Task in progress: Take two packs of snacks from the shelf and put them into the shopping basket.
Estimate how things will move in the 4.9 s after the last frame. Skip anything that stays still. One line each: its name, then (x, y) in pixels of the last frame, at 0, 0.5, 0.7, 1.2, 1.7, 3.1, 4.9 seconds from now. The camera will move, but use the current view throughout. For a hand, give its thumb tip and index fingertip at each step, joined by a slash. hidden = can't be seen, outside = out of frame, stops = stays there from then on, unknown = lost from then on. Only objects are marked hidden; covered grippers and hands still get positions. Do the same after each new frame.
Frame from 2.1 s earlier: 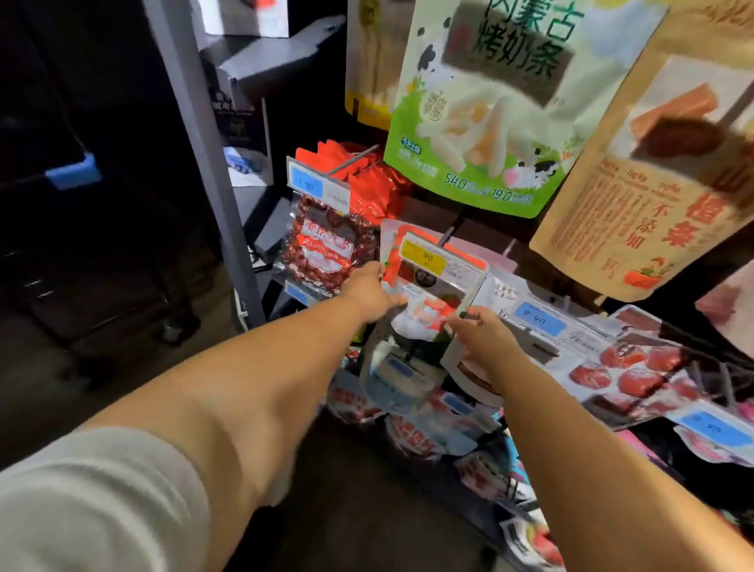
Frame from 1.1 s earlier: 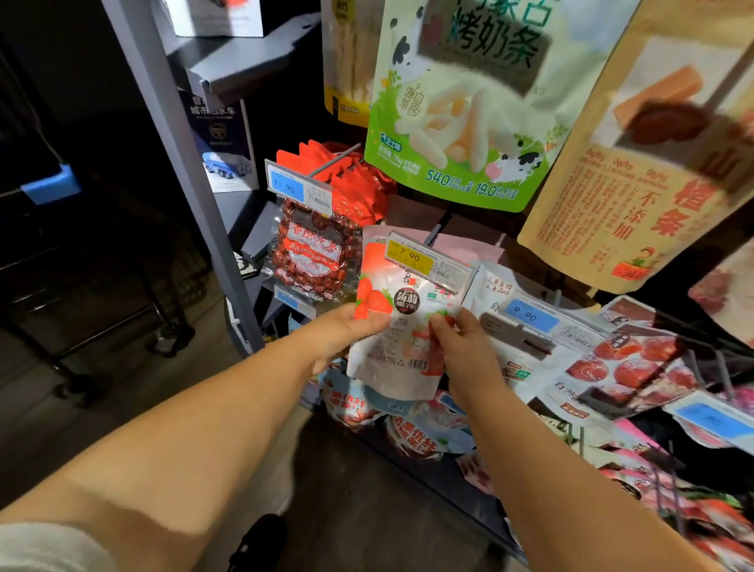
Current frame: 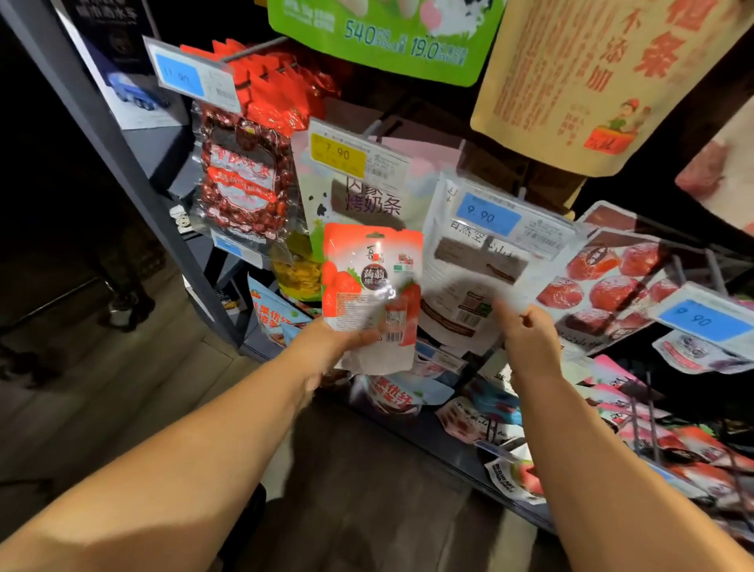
red and white strawberry jelly pouch: (370, 298) (372, 287) (363, 279) (332, 298) (320, 351) outside outside
large white hawthorn snack pouch: (474, 274) (481, 270) (478, 278) (458, 323) (426, 364) outside outside
left hand: (378, 335)/(373, 312) (384, 327)/(377, 296) (372, 311)/(369, 281) (337, 323)/(341, 296) (344, 393)/(346, 337) outside outside
right hand: (497, 294)/(509, 323) (461, 295)/(463, 309) (473, 293)/(463, 293) (489, 325)/(473, 319) (465, 362)/(448, 354) outside outside

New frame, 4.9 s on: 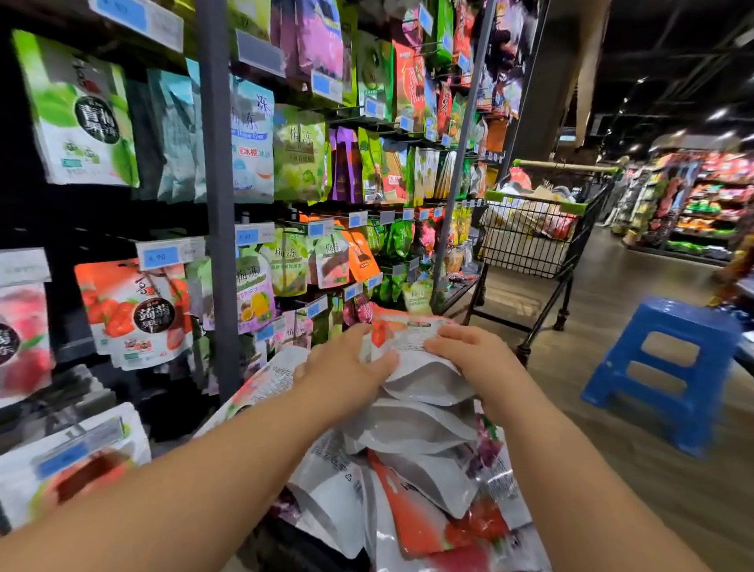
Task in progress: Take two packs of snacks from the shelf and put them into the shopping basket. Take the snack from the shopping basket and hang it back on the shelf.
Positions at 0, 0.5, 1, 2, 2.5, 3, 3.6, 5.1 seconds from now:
left hand: (401, 345)/(372, 322) (408, 346)/(395, 333) (387, 338)/(382, 333) outside unknown

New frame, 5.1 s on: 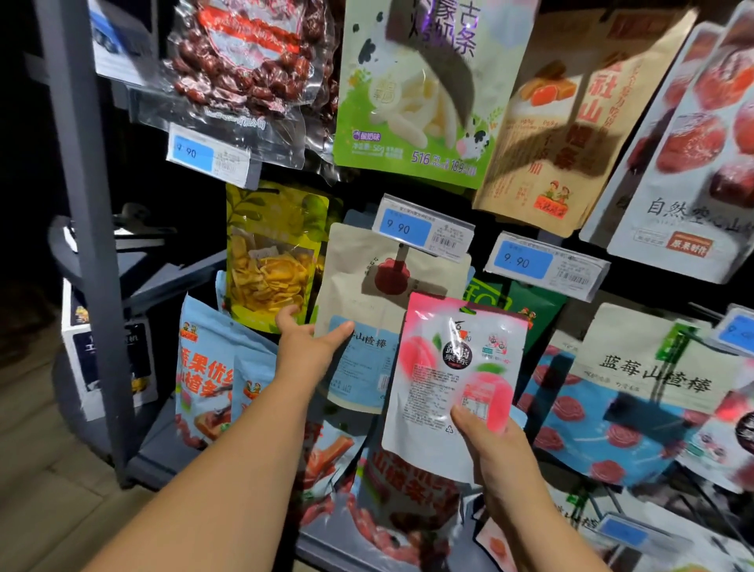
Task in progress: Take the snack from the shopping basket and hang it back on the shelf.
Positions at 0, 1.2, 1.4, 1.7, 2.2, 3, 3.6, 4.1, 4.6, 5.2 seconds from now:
pink peach jelly pouch: (454, 387) (494, 428) (540, 462) (672, 501) outside outside outside outside outside outside
cream and blue blueberry hawthorn pouch: (375, 318) (364, 398) (395, 420) (493, 452) (626, 499) (707, 486) outside outside outside outside
left hand: (350, 321)/(297, 305) (358, 354)/(367, 359) (392, 379)/(398, 382) (494, 412)/(499, 421) (564, 437)/(629, 499) unknown
right hand: (447, 408)/(445, 395) (502, 445)/(471, 429) (549, 480)/(509, 458) (681, 519)/(616, 488) outside outside outside outside outside outside

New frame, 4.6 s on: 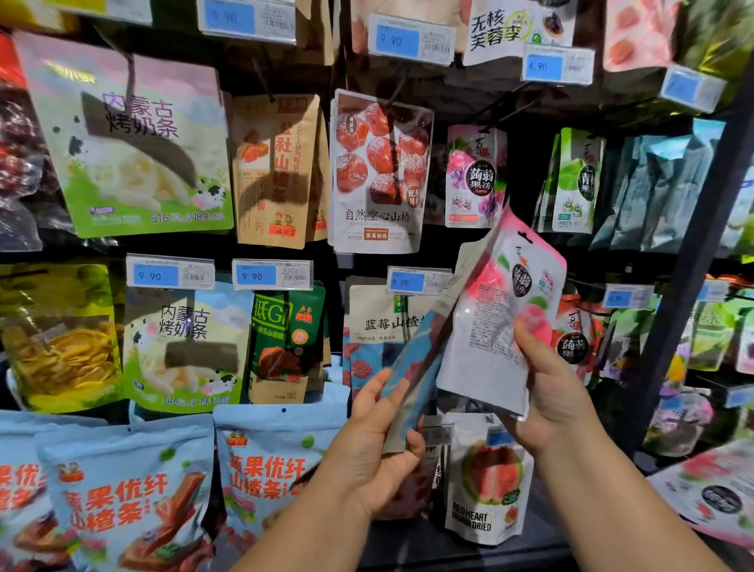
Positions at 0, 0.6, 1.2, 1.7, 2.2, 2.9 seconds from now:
pink peach jelly pouch: (503, 313) (490, 320) (499, 331) (470, 339) (415, 384) (437, 395)
cream and blue blueberry hawthorn pouch: (424, 348) (394, 359) (415, 371) (381, 352) (372, 360) (371, 360)
left hand: (412, 388)/(402, 367) (443, 403)/(391, 364) (402, 389)/(417, 379) (396, 401)/(386, 385) (393, 412)/(381, 393) (400, 411)/(392, 395)
right hand: (507, 322)/(487, 318) (492, 325)/(480, 330) (502, 335)/(488, 337) (480, 344)/(475, 362) (417, 378)/(407, 351) (420, 397)/(462, 399)

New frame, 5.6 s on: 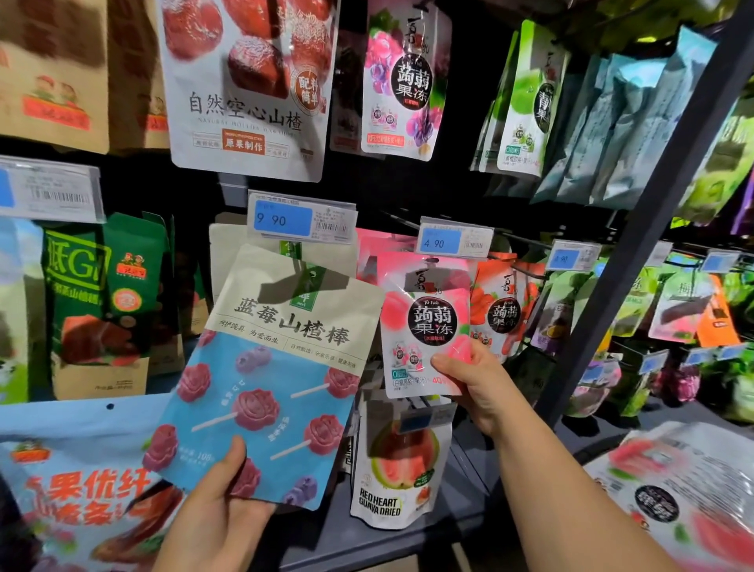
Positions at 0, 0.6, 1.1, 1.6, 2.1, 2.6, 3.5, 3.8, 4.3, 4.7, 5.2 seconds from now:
pink peach jelly pouch: (425, 324) (414, 316) (410, 308) stops
cream and blue blueberry hawthorn pouch: (271, 375) (268, 367) (268, 370) (275, 371) (289, 381) (295, 364) (292, 353) (290, 338) (284, 318) (282, 313) (274, 321)
left hand: (240, 443)/(240, 403) (237, 443)/(231, 388) (265, 435)/(281, 395) (208, 457)/(250, 403) (237, 431)/(259, 409) (239, 412)/(262, 395) (234, 391)/(254, 378) (245, 372)/(237, 361) (260, 350)/(226, 327) (258, 356)/(202, 337) (444, 381)/(421, 368)
right hand: (430, 365)/(431, 344) (413, 330)/(422, 342) (319, 393)/(314, 371) (335, 383)/(323, 352) (335, 352)/(336, 336) (352, 343)/(344, 330) (346, 326)/(338, 326) (341, 322)/(337, 324) (331, 316)/(331, 332) (336, 327)/(341, 335) (486, 314)/(485, 333)

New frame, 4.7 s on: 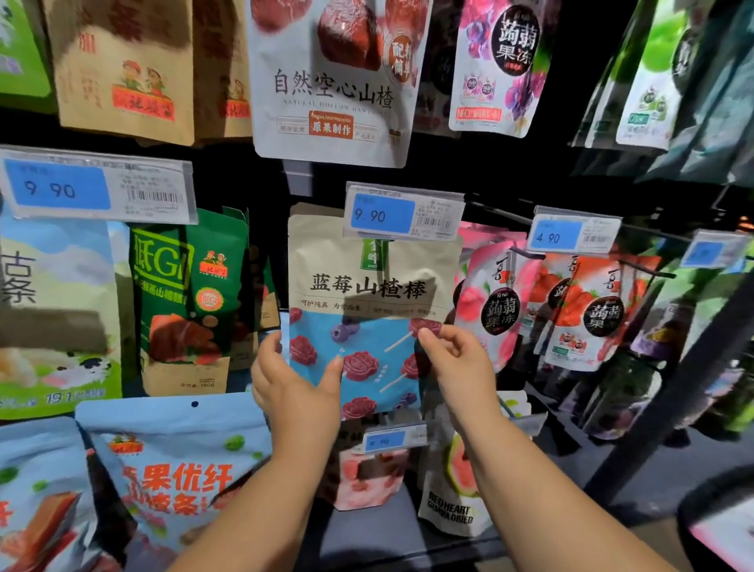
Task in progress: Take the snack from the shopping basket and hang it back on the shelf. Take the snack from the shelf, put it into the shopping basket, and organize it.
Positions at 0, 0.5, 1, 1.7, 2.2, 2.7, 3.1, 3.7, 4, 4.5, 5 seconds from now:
cream and blue blueberry hawthorn pouch: (368, 316) (518, 407) stops
left hand: (338, 360)/(281, 337) (559, 402)/(527, 384) outside outside outside unknown
right hand: (419, 330)/(423, 338) (624, 327)/(620, 350) outside unknown

